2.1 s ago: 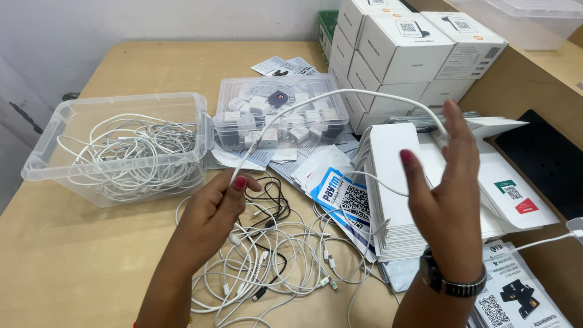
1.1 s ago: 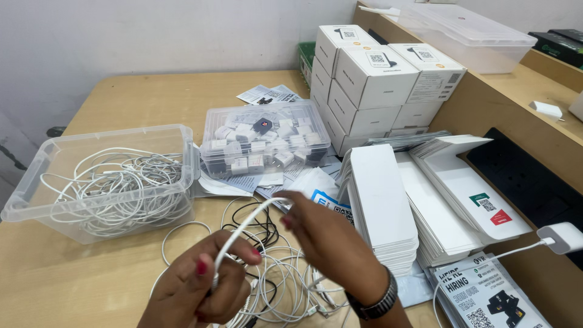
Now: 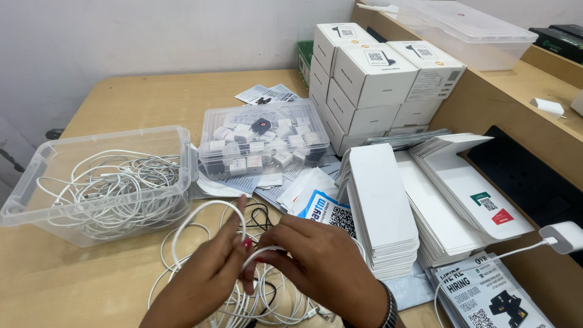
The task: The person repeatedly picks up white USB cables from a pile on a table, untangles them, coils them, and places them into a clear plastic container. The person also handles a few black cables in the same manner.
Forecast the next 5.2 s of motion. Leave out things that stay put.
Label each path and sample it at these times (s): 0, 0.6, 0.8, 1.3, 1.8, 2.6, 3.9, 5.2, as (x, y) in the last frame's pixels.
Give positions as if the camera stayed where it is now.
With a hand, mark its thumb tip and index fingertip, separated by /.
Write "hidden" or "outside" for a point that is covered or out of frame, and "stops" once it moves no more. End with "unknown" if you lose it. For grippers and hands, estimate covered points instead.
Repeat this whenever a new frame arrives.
white USB cable: (223, 228) (240, 239) (251, 242) (258, 247) (261, 252) (269, 239) (279, 246) (259, 258)
left hand: (243, 244)/(241, 197) (250, 264)/(268, 276) (255, 259)/(267, 271) (271, 267)/(248, 301) (241, 250)/(231, 290) (242, 261)/(252, 273) (269, 257)/(293, 257) (269, 284)/(263, 276)
right hand: (264, 257)/(270, 245) (289, 237)/(286, 225) (287, 275)/(282, 238) (289, 245)/(283, 231) (274, 256)/(277, 247) (310, 220)/(310, 218) (301, 222)/(305, 215) (282, 269)/(282, 248)

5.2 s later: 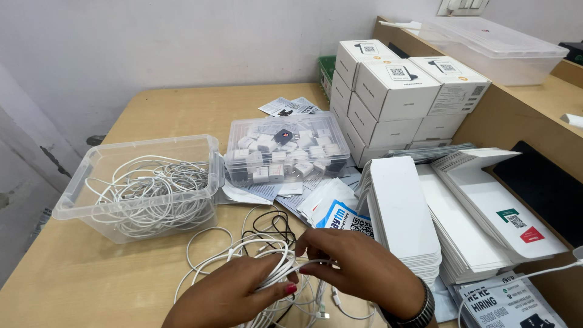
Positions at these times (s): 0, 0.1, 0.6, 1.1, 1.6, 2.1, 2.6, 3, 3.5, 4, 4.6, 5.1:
white USB cable: (281, 262) (271, 254) (213, 217) (294, 259) (304, 273) (289, 242) (257, 230) (242, 230) (271, 238) (260, 243) (278, 231) (237, 205)
left hand: (290, 287)/(284, 280) (280, 276)/(264, 273) (231, 224)/(238, 229) (286, 265)/(291, 284) (284, 265)/(299, 255) (260, 243)/(276, 256) (223, 233)/(243, 241) (211, 225)/(229, 233) (252, 225)/(268, 243) (233, 224)/(249, 238) (261, 226)/(278, 223) (208, 201)/(227, 198)
right hand: (303, 273)/(302, 253) (313, 269)/(311, 248) (317, 253)/(313, 211) (299, 273)/(280, 230) (303, 252)/(296, 245) (305, 229)/(290, 221) (293, 220)/(276, 216) (275, 234)/(268, 200) (288, 225)/(275, 216) (284, 233)/(264, 240) (312, 210)/(293, 226) (272, 203)/(247, 212)

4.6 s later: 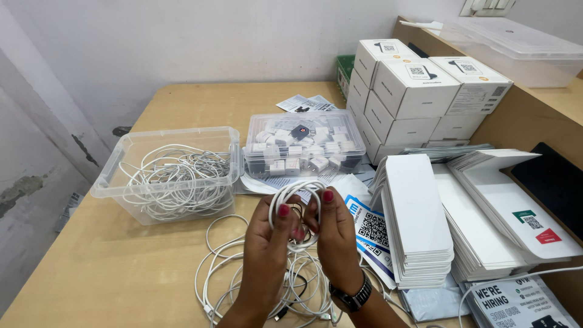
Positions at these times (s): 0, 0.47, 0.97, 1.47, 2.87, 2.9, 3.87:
white USB cable: (297, 211) (256, 189) (152, 147) (129, 166) (138, 167) (135, 165) (149, 165)
left hand: (282, 205)/(298, 204) (232, 182)/(249, 180) (137, 187)/(109, 171) (153, 197)/(116, 183) (149, 201)/(113, 187) (148, 201)/(113, 186) (168, 170)/(166, 167)
right hand: (329, 195)/(311, 209) (292, 186)/(268, 194) (165, 154)/(165, 155) (145, 178)/(147, 174) (135, 173)/(130, 159) (135, 172)/(131, 160) (188, 199)/(178, 196)

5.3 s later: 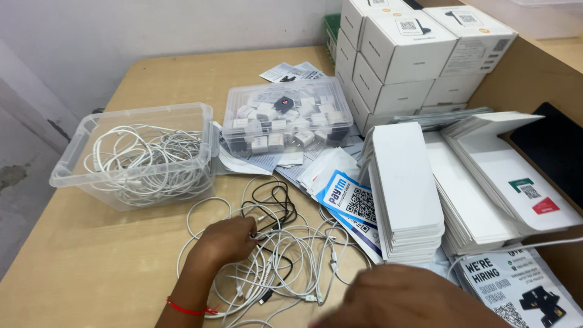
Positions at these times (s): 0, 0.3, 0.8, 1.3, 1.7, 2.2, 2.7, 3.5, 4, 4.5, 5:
white USB cable: (260, 260) (243, 251) (269, 194) (257, 223) (285, 153) (284, 177) (270, 201) (229, 170) (243, 183) (271, 211) (297, 221)
left hand: (254, 242)/(249, 236) (234, 240)/(236, 235) (255, 224)/(256, 221) (256, 225)/(257, 215) (212, 193)/(218, 201) (243, 213)/(249, 219) (260, 213)/(258, 205) (202, 186)/(226, 147) (263, 201)/(260, 154) (274, 225)/(286, 215) (274, 226)/(281, 249)
right hand: outside/(318, 301) (295, 265)/(284, 225) (312, 197)/(307, 190) (276, 232)/(261, 197) (381, 145)/(379, 127) (346, 165)/(339, 153) (294, 205)/(284, 171) (275, 242)/(269, 186) (271, 265)/(272, 249) (269, 251)/(280, 218) (287, 232)/(290, 215)

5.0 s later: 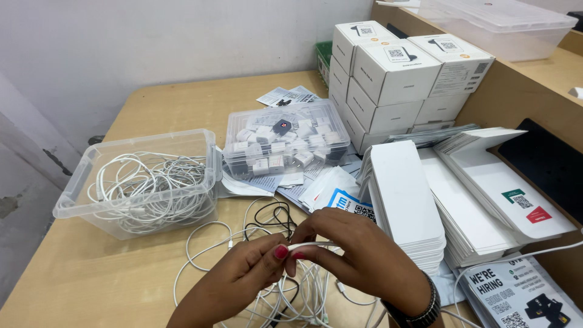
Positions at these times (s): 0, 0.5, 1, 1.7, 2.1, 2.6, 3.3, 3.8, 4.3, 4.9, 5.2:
white USB cable: (305, 245) (292, 244) (216, 222) (281, 261) (216, 208) (253, 230) (256, 269) (260, 263) (286, 271) (289, 263) (261, 228)
left hand: (283, 252)/(290, 274) (261, 255)/(302, 270) (206, 211)/(190, 173) (276, 295)/(290, 305) (176, 223)/(215, 183) (269, 246)/(258, 260) (250, 295)/(259, 298) (257, 257)/(255, 288) (273, 282)/(276, 297) (264, 235)/(276, 243) (230, 214)/(244, 226)
right hand: (298, 256)/(299, 239) (302, 237)/(292, 236) (273, 288)/(267, 254) (298, 264)/(302, 246) (285, 249)/(285, 214) (284, 274)/(282, 261) (285, 288)/(263, 253) (317, 303)/(282, 203) (299, 289)/(286, 255) (293, 229)/(287, 217) (295, 219)/(283, 199)

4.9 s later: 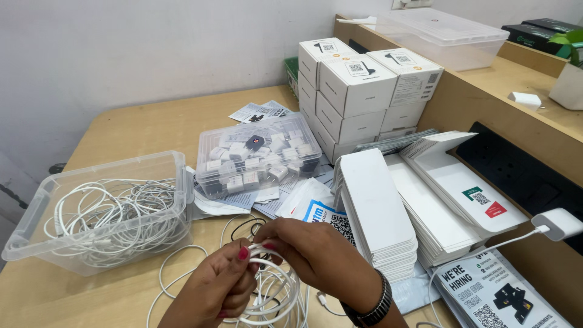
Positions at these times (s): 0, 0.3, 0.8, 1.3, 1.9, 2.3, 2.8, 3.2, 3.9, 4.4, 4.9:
white USB cable: (266, 281) (236, 247) (230, 245) (205, 244) (186, 253) (177, 263) (196, 216) (134, 187) (160, 193) (149, 198) (146, 195)
left hand: (241, 253)/(254, 261) (204, 235)/(220, 247) (186, 234)/(207, 246) (154, 240)/(184, 245) (124, 264)/(166, 258) (112, 265)/(155, 257) (154, 221)/(181, 210) (109, 222)/(82, 207) (142, 227)/(128, 209) stops
right hand: (267, 246)/(262, 234) (269, 236)/(257, 217) (264, 240)/(251, 224) (253, 254)/(240, 230) (229, 268)/(218, 250) (216, 285)/(207, 262) (220, 226)/(208, 222) (152, 186)/(152, 196) (165, 174)/(168, 174) (156, 189)/(160, 190) (158, 202)/(160, 200)

